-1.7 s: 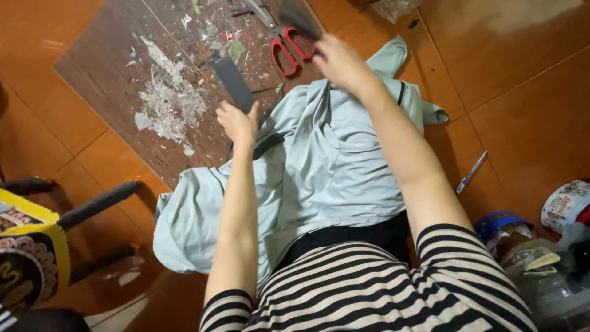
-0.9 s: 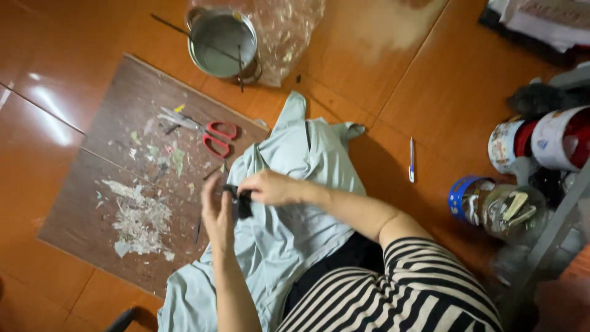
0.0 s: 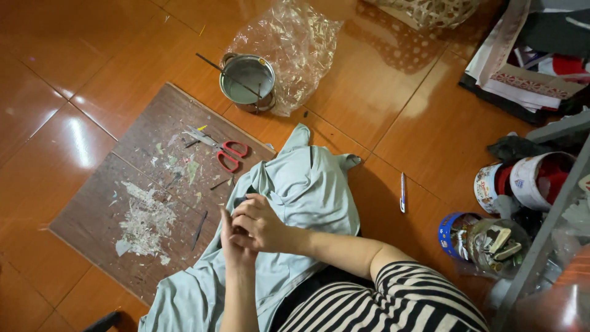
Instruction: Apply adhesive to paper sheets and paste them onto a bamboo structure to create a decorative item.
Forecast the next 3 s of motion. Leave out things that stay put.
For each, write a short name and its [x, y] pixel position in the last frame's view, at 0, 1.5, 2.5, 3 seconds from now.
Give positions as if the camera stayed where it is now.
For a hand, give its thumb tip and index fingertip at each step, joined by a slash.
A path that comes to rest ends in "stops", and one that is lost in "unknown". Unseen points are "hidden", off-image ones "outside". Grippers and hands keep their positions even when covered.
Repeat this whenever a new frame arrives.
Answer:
black paper pieces: [240, 229] [248, 227] [290, 181] hidden
left hand: [224, 214]/[243, 204] [241, 227]/[238, 215] [290, 263]/[295, 254] [282, 251]/[287, 243]
right hand: [230, 241]/[232, 224] [250, 242]/[239, 216] [283, 183]/[291, 180] [292, 183]/[295, 178]

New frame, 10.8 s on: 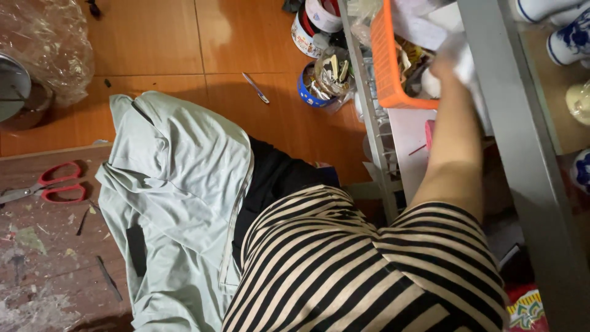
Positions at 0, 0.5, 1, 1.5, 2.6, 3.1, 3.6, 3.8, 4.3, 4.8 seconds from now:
yellow fringed paper cutout: hidden hidden hidden hidden [204, 166] [151, 174] [164, 120] stops
red and yellow rounded paper tabs: hidden hidden hidden hidden [154, 168] [269, 105] [202, 143] [193, 148] [180, 159] [162, 145]
stack of red and yellow rounded paper tabs: hidden hidden hidden hidden [193, 115] [259, 92] [207, 126] [195, 137] [191, 156] [184, 159]
silver foil sheet: [468, 78] [474, 97] [454, 107] stops
right hand: [433, 55]/[454, 36] [426, 54]/[432, 43] [420, 51]/[425, 43] [420, 47]/[425, 36] [202, 145]/[194, 137] [261, 97]/[257, 92] [223, 121]/[224, 112] [222, 119]/[225, 117] [214, 126]/[213, 126] [209, 116]/[206, 123]

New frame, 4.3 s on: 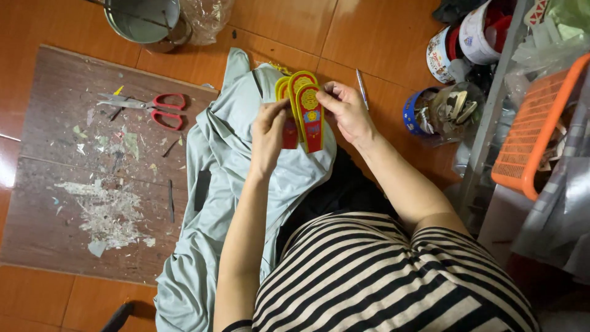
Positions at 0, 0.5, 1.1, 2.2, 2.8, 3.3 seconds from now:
red and yellow rounded paper tabs: [310, 116] [319, 97] [310, 110] [325, 24] stops
stack of red and yellow rounded paper tabs: [288, 113] [283, 112] [294, 127] [290, 126] outside hidden
silver foil sheet: [562, 221] [562, 221] [562, 221] [562, 221] [562, 221] outside
left hand: [281, 112]/[281, 98] [281, 113]/[276, 114] [307, 132]/[301, 126] [302, 151]/[299, 133] [292, 174]/[295, 158] [182, 159]/[181, 155]
right hand: [320, 94]/[318, 94] [325, 83]/[318, 89] [311, 95]/[300, 97] [290, 119]/[280, 101] outside outside

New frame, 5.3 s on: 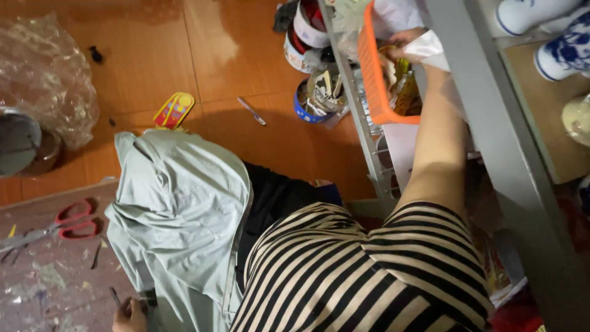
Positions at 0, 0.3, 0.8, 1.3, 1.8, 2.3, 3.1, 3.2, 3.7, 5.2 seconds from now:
blue and white utility knife: [252, 111] [252, 111] [252, 111] [252, 111] [252, 111] [252, 111] [252, 111] [252, 111] [252, 111] [151, 174]
yellow fringed paper cutout: [169, 160] [169, 160] [169, 160] [169, 160] [169, 160] [169, 160] [169, 160] [169, 160] [163, 157] [173, 139]
yellow fringed paper cutout: hidden hidden hidden hidden [436, 75] [350, 99] [221, 134] [223, 160] [208, 169] [191, 140]
silver foil sheet: [441, 60] [438, 61] [445, 71] [449, 97] [476, 123] hidden hidden hidden hidden hidden
left hand: [131, 295]/[129, 295] [139, 305]/[134, 304] [141, 309]/[135, 309] [140, 313]/[135, 312] [146, 314]/[143, 313] [159, 328]/[157, 326] [250, 255]/[246, 248] [246, 256]/[245, 249] [243, 253]/[244, 249] outside
right hand: [387, 59]/[387, 47] [394, 64]/[395, 57] [408, 58]/[410, 63] [393, 63]/[394, 56] [442, 59]/[438, 53] [430, 86]/[427, 89] [192, 128]/[186, 124] [164, 145]/[164, 142] [150, 150]/[155, 147] [183, 160]/[182, 155]

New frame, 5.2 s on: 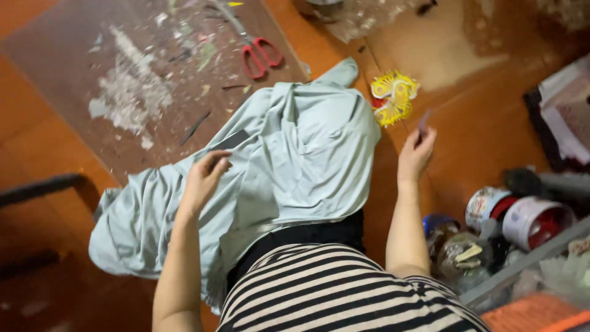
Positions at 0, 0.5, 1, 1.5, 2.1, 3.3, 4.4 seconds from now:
red-handled scissors: [249, 41] [249, 41] [244, 50] [272, 84] [466, 241] [460, 299] [460, 299]
blue and white utility knife: [423, 124] [242, 92] hidden hidden [479, 236] hidden hidden
left hand: [226, 161]/[231, 155] [198, 160]/[202, 155] [190, 157]/[195, 152] [195, 144]/[200, 140] [202, 142]/[207, 138] [200, 149]/[204, 144] [203, 147]/[203, 146]
right hand: [413, 131]/[417, 128] [259, 100]/[257, 91] [245, 66]/[261, 55] [263, 90]/[263, 99] [462, 235]/[487, 230] [435, 247]/[436, 247] [413, 137]/[417, 132]

